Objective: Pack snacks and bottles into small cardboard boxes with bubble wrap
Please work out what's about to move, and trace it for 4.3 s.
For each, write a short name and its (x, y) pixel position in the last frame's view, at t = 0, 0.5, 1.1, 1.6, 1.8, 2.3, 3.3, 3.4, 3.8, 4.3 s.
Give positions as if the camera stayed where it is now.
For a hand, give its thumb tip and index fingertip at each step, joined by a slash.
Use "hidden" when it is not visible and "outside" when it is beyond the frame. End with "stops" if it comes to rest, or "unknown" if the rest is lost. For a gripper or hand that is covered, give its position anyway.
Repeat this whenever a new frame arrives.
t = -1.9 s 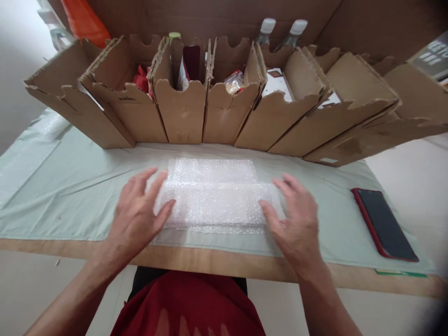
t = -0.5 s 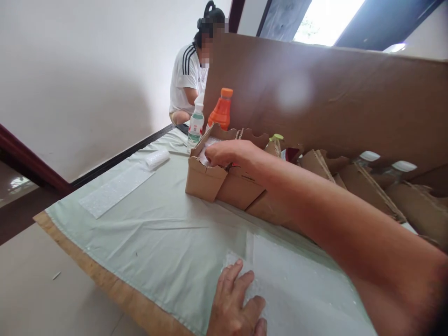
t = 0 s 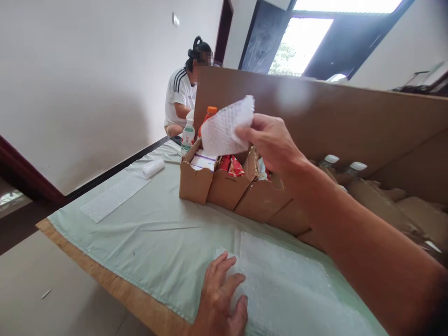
clear bubble wrap strip: (227, 128) outside (292, 288) (280, 306) (278, 307) (274, 292) (279, 288) stops
stack of bubble wrap sheets: (280, 285) (280, 285) (280, 285) (280, 285) (280, 285) (280, 285) (294, 304) (294, 304) (295, 305) (296, 312)
left hand: (237, 298)/(244, 279) outside/(257, 315) (254, 280)/(248, 249) (279, 331)/(273, 293) (274, 324)/(269, 292) (265, 281)/(259, 262) (277, 273)/(255, 260) (280, 273)/(257, 262) (285, 278)/(263, 272) (289, 310)/(273, 299)
right hand: (235, 133)/(235, 135) outside (338, 312)/(338, 279) outside/(288, 311) outside/(286, 314) outside/(289, 318) (311, 335)/(295, 318) (311, 335)/(295, 318) (309, 335)/(295, 318) outside/(292, 321)

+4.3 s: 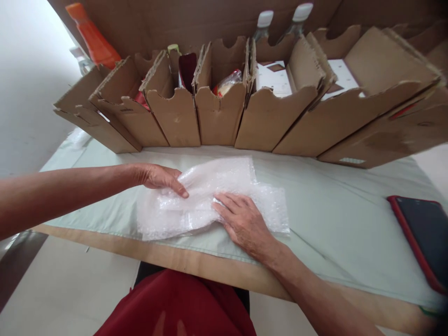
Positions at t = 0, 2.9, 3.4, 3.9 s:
clear bubble wrap strip: (206, 189) (66, 155) stops
stack of bubble wrap sheets: (210, 200) (62, 160) stops
left hand: (187, 200)/(189, 198) (45, 163)/(44, 163) (35, 167)/(17, 164) (90, 161)/(85, 154)

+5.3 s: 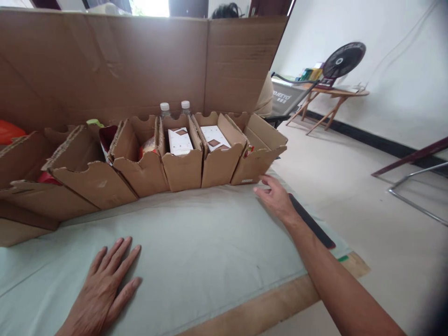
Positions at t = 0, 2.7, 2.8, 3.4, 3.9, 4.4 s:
small cardboard box with snack packets: (256, 149) (246, 178) (232, 190) (246, 185) (219, 190) (218, 186)
left hand: (133, 278)/(141, 247) (168, 329)/(180, 304) (167, 329)/(180, 305) (216, 263)/(205, 219) (189, 228)/(185, 213) (177, 226)/(180, 221)
right hand: (255, 187)/(255, 176) (237, 175)/(259, 180) (219, 185)/(241, 194) (291, 164)/(278, 174) (269, 202)/(256, 196) (247, 214)/(248, 205)

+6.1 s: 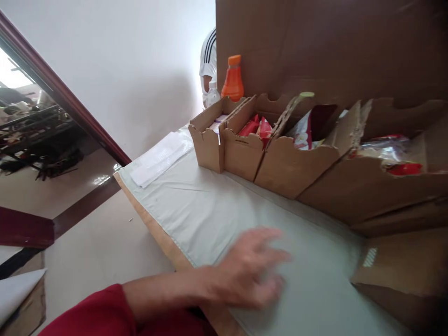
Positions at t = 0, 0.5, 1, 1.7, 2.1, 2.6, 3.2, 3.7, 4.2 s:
clear bubble wrap strip: (161, 154) (161, 154) (159, 151) (153, 148) (152, 147) (150, 149) (166, 178) (181, 226) (254, 305)
left hand: (279, 280)/(292, 259) (148, 166)/(151, 161) (148, 154)/(147, 156) (140, 149)/(140, 146) (141, 149)/(141, 147) (141, 147)/(145, 145) (154, 165)/(160, 162) (179, 218)/(182, 205) (235, 237)/(239, 232)

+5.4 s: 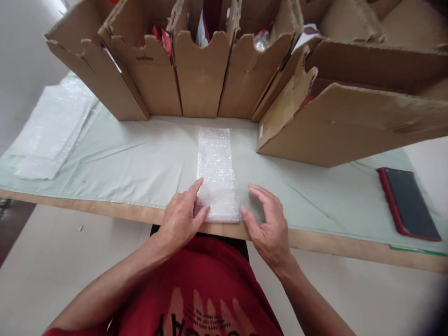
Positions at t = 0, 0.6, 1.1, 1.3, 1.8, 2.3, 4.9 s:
clear bubble wrap strip: (216, 175) (215, 173) (212, 169) (210, 165) (213, 170) (212, 173) hidden
left hand: (204, 206)/(203, 180) (204, 207)/(198, 178) (202, 192)/(206, 182) (202, 195)/(204, 183) (202, 183)/(202, 171) (200, 177)/(197, 165) (218, 195)/(228, 182)
right hand: (243, 206)/(246, 189) (231, 215)/(219, 211) (235, 196)/(229, 189) (223, 200)/(216, 195) (222, 195)/(218, 186) (219, 189)/(215, 181) unknown

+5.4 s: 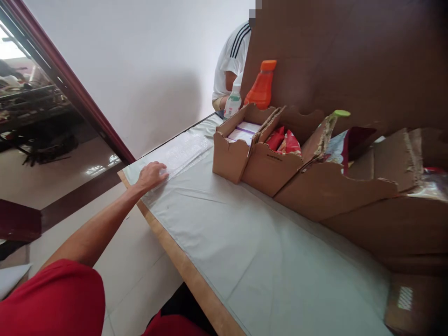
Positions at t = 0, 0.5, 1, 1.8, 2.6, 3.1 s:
short bubble wrap sheet: (171, 161) (199, 185) (323, 334) (330, 335) (320, 318) (309, 318)
left hand: (166, 173)/(168, 170) (192, 205)/(195, 207) outside outside (280, 316)/(300, 296) (285, 324)/(297, 317)

